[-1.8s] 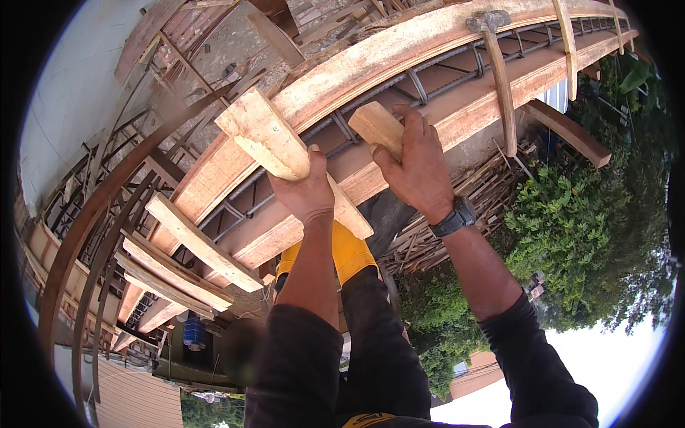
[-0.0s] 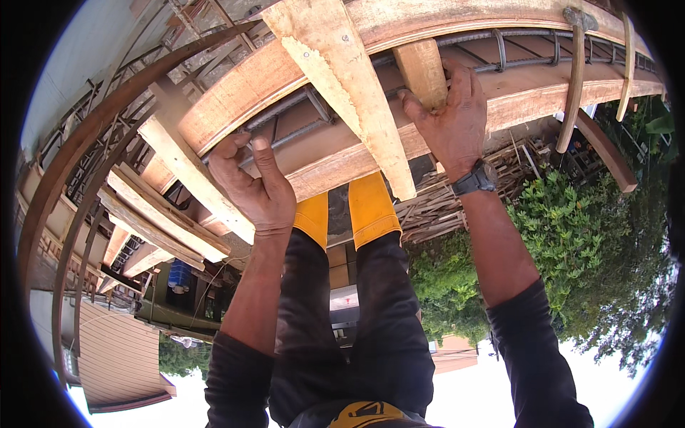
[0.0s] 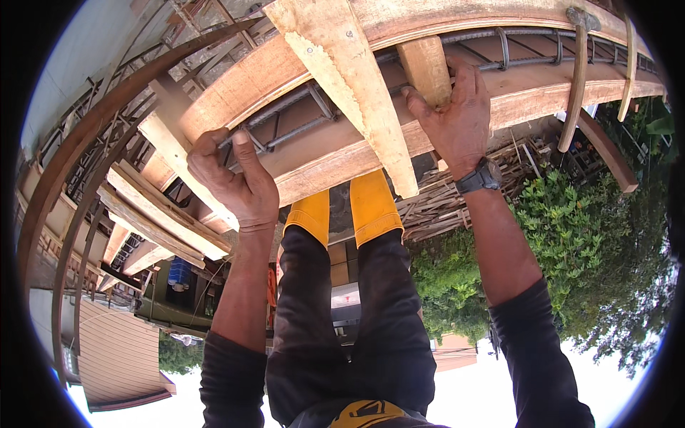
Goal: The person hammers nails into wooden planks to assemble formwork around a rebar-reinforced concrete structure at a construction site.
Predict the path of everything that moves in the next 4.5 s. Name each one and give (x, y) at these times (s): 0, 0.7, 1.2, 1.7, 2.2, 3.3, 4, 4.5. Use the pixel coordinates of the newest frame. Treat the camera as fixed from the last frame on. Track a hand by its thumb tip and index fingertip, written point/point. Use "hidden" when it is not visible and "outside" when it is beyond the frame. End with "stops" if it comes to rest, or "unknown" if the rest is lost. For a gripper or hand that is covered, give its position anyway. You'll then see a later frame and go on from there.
short wooden block: (425, 68) (437, 73) (318, 131) (320, 118) (322, 110) stops
left hand: (250, 129)/(230, 126) (233, 71)/(214, 65) (233, 66)/(231, 56) stops
right hand: (408, 93)/(444, 63) (420, 94)/(455, 64) (314, 158)/(346, 126) (308, 140)/(348, 114) (314, 138)/(351, 109) (320, 144)/(358, 117) stops

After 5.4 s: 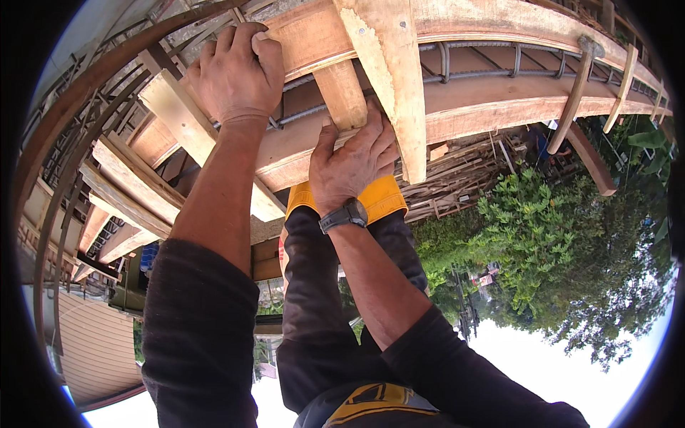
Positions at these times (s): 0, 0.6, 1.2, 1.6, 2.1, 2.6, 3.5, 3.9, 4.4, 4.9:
short wooden block: (341, 94) (329, 97) (321, 99) (323, 113) (327, 111) (327, 106) (321, 102) stops
right hand: (330, 125)/(375, 103) (323, 128)/(364, 101) (314, 135)/(351, 107) (332, 145)/(349, 113) (341, 141)/(349, 112) (343, 135)/(351, 108) (336, 129)/(349, 107) (318, 133)/(348, 106) (314, 136)/(344, 108) (409, 149)/(435, 119)

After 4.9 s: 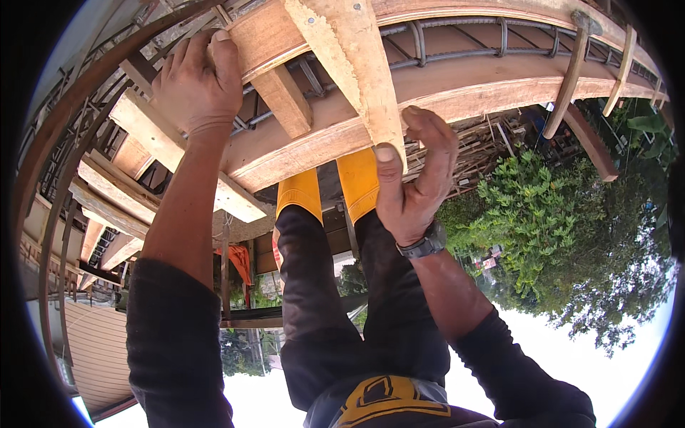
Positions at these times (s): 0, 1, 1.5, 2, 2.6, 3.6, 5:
left hand: (227, 34)/(217, 29) (162, 20)/(146, 27) (192, 20)/(178, 31) (216, 21)/(200, 35) (203, 25)/(193, 39) (310, 383)/(310, 381) (274, 278)/(272, 269)
right hand: (380, 142)/(411, 107) (489, 41)/(494, 49) (485, 51)/(492, 57) (482, 54)/(493, 62) (482, 53)/(491, 60) stops

